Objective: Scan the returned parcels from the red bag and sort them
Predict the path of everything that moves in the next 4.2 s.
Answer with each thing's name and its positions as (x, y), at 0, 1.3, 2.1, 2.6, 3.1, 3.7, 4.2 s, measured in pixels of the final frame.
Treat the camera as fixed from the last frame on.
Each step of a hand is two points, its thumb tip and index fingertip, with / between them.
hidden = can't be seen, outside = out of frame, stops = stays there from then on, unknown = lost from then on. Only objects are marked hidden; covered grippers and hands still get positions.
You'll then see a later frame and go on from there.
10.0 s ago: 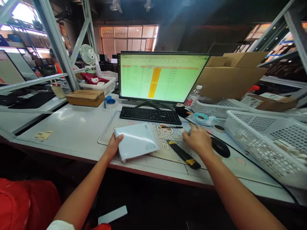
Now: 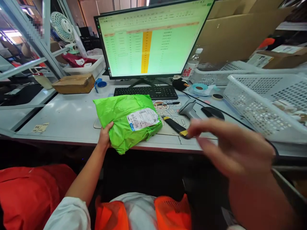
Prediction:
green mailer bag: (129, 120) (130, 122) (126, 122) (124, 115) (127, 124) (126, 126) (124, 134)
gray barcode scanner: (191, 112) (191, 111) hidden hidden (192, 122) stops
black and yellow utility knife: (176, 127) (176, 127) (176, 127) (176, 127) (180, 114) (132, 126) (171, 119)
black pen: (168, 103) (168, 103) (160, 102) (160, 101) (163, 108) stops
left hand: (113, 121)/(112, 116) (107, 117)/(110, 119) unknown

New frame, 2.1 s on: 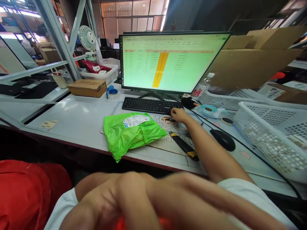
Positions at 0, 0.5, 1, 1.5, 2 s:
green mailer bag: (131, 132) (131, 125) (132, 134) (132, 137) (129, 146)
black and yellow utility knife: (184, 146) (184, 146) (190, 135) (142, 140) (180, 138)
black pen: (170, 119) (172, 120) (180, 130) stops
right hand: (166, 115)/(169, 115) (172, 124)/(171, 120) (188, 137)/(186, 130) (145, 141)/(138, 136) (179, 141)/(178, 136)

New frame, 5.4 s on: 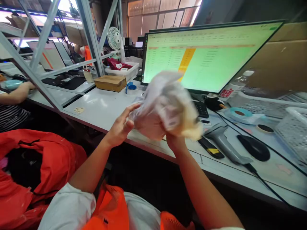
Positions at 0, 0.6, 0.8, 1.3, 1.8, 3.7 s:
translucent bag with pale yellow contents: (167, 107) (150, 120) (153, 120) (155, 123) (144, 122) (153, 126)
left hand: (135, 120)/(139, 105) (135, 107)/(135, 108) (141, 104)/(138, 104) (129, 104)/(128, 104) (120, 104)/(116, 106) (125, 111)/(121, 114)
right hand: (159, 123)/(158, 115) (200, 131)/(205, 125) (183, 119)/(184, 107) (180, 100)/(177, 99) (174, 103)/(173, 105) (184, 123)/(173, 118)

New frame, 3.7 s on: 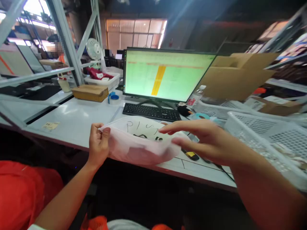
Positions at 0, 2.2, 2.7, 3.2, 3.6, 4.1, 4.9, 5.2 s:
translucent bag with pale yellow contents: (141, 142) (117, 123) (118, 125) (119, 127) (124, 129) (100, 131) (97, 129) (97, 129)
gray barcode scanner: hidden (212, 146) (183, 138) (182, 136) (177, 136) (192, 138) (198, 144) (198, 144)
left hand: (109, 127)/(105, 129) (96, 109)/(95, 107) unknown
right hand: (170, 138)/(160, 132) (206, 158)/(204, 153) (182, 147)/(183, 147) (181, 145)/(179, 146) (177, 144)/(176, 145) (194, 142)/(197, 134) (216, 142)/(215, 136) (215, 142)/(215, 136)

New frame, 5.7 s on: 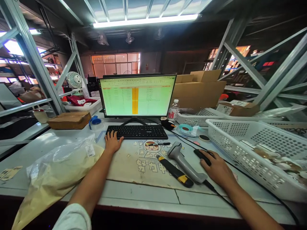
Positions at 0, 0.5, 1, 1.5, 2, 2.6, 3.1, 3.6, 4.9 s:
black computer mouse: (203, 157) (201, 157) (201, 157) (198, 160) (198, 160) (199, 157) stops

